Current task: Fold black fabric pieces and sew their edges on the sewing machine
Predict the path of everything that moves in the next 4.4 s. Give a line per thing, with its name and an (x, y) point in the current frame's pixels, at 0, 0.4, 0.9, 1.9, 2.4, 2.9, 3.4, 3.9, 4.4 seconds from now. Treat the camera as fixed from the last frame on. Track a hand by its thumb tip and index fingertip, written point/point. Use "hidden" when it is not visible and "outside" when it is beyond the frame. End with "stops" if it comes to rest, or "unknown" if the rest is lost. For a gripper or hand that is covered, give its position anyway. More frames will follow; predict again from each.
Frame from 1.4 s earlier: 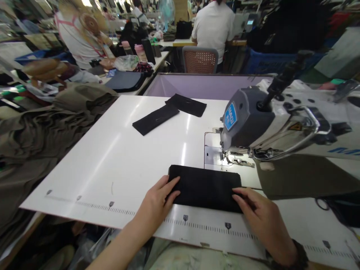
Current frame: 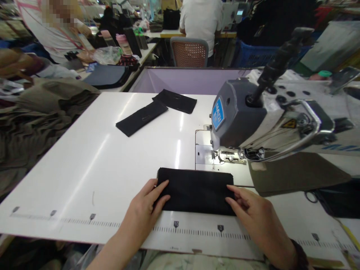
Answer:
black and olive fabric piece: (195, 191) (198, 193) (199, 193) (197, 189) (203, 166) (203, 152) (204, 149) (205, 147) (202, 142)
left hand: (166, 193)/(169, 181) (165, 195)/(167, 181) (164, 188)/(166, 183) (179, 192)/(176, 170) (205, 173)/(200, 156) (214, 166)/(213, 159) (214, 164)/(215, 158) (214, 164)/(214, 160) (215, 168)/(214, 166)
right hand: (231, 197)/(227, 188) (229, 199)/(228, 190) (223, 197)/(228, 193) (203, 200)/(200, 180) (221, 197)/(216, 188) (223, 176)/(218, 168) stops

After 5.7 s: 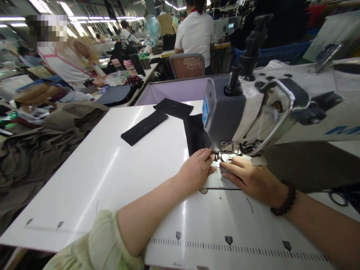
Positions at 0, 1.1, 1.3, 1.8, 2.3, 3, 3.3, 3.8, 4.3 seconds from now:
black and olive fabric piece: (198, 138) (185, 165) (183, 158) (182, 151) (182, 148) (208, 180) (207, 161) (205, 156) (204, 152)
left hand: (217, 168)/(215, 160) (215, 187)/(218, 181) (213, 177)/(218, 172) (211, 169)/(219, 162) (190, 158)/(198, 147) (214, 193)/(215, 180) (219, 178)/(213, 163) (218, 172)/(215, 157) (218, 169)/(215, 156)
right hand: (226, 174)/(222, 167) (226, 183)/(223, 178) (225, 179)/(221, 169) (225, 177)/(221, 168) (226, 177)/(221, 169) (233, 180)/(230, 183) (228, 182)/(223, 176) (226, 175)/(221, 167) (226, 173)/(221, 167)

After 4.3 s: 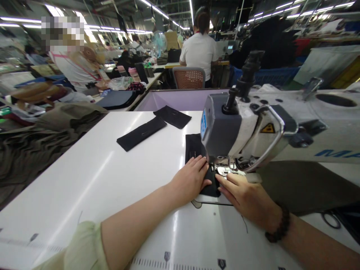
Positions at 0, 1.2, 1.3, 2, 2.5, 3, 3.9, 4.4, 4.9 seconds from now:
black and olive fabric piece: (201, 164) (196, 154) (195, 151) (192, 145) (182, 189) (181, 185) (180, 159) (181, 159) (178, 132)
left hand: (214, 182)/(211, 168) (213, 183)/(213, 176) (213, 183)/(213, 174) (215, 183)/(211, 173) (212, 216)/(214, 213) (211, 212)/(211, 214) (207, 182)/(213, 172) (202, 178)/(203, 173) (202, 192)/(205, 180)
right hand: (222, 187)/(217, 180) (222, 188)/(217, 181) (222, 188)/(217, 180) (222, 188)/(217, 181) (225, 208)/(226, 208) (223, 207)/(225, 206) (220, 192)/(216, 179) (222, 196)/(216, 181) unknown

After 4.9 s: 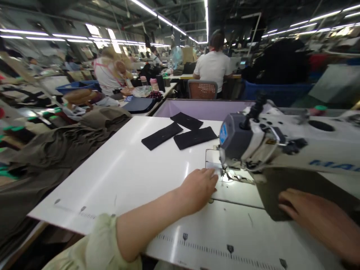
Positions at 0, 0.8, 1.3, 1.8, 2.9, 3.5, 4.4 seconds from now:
black and olive fabric piece: (303, 189) (303, 188) (301, 204) (274, 267) (213, 215) (211, 208) (210, 207)
left hand: (216, 189)/(217, 180) (223, 233)/(233, 220) (233, 237)/(249, 215) (227, 257)/(232, 266) (166, 221)/(183, 217) (174, 205)/(181, 192) (176, 200)/(182, 194)

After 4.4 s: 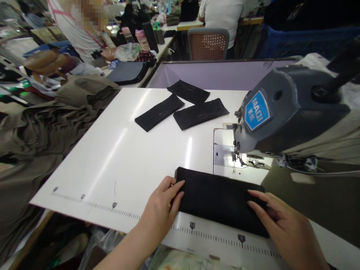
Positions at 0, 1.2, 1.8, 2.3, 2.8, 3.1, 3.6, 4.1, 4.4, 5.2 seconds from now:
black and olive fabric piece: (220, 200) (221, 200) (217, 196) (217, 196) (216, 196) (215, 197) (210, 195) (218, 169) (224, 157) (225, 155)
left hand: (180, 191)/(187, 183) (179, 188)/(184, 182) (182, 189)/(195, 181) (200, 192)/(196, 181) (216, 203)/(213, 185) (220, 203)/(215, 185) (188, 194)/(186, 170) (222, 175)/(220, 156) (233, 172)/(231, 155) (235, 168)/(233, 152)
right hand: (253, 202)/(249, 194) (251, 205)/(250, 193) (254, 199)/(247, 190) (252, 197)/(246, 189) (233, 202)/(226, 190) (216, 214)/(219, 187) (218, 216)/(219, 188) (237, 201)/(232, 189) (243, 184)/(239, 175) (246, 179)/(239, 170)

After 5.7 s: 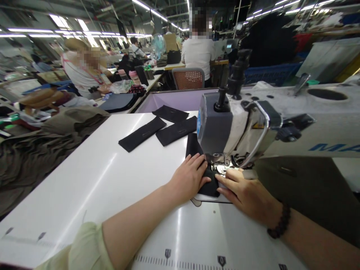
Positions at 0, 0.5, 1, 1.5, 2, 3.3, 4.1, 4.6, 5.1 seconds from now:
black and olive fabric piece: (201, 165) (198, 159) (195, 148) (194, 147) (194, 148) (180, 176) (178, 162) (173, 161) (196, 180)
left hand: (212, 181)/(209, 168) (213, 190)/(211, 188) (212, 182)/(211, 173) (213, 182)/(211, 170) (213, 185)/(212, 172) (212, 200)/(214, 195) (206, 179)/(212, 171) (179, 165)/(188, 150) (173, 173)/(178, 159)
right hand: (221, 188)/(216, 181) (220, 196)/(216, 192) (218, 188)/(214, 176) (218, 189)/(215, 177) (219, 189)/(215, 179) (219, 201)/(218, 198) (219, 190)/(215, 176) (221, 188)/(216, 180) (223, 191)/(219, 191)

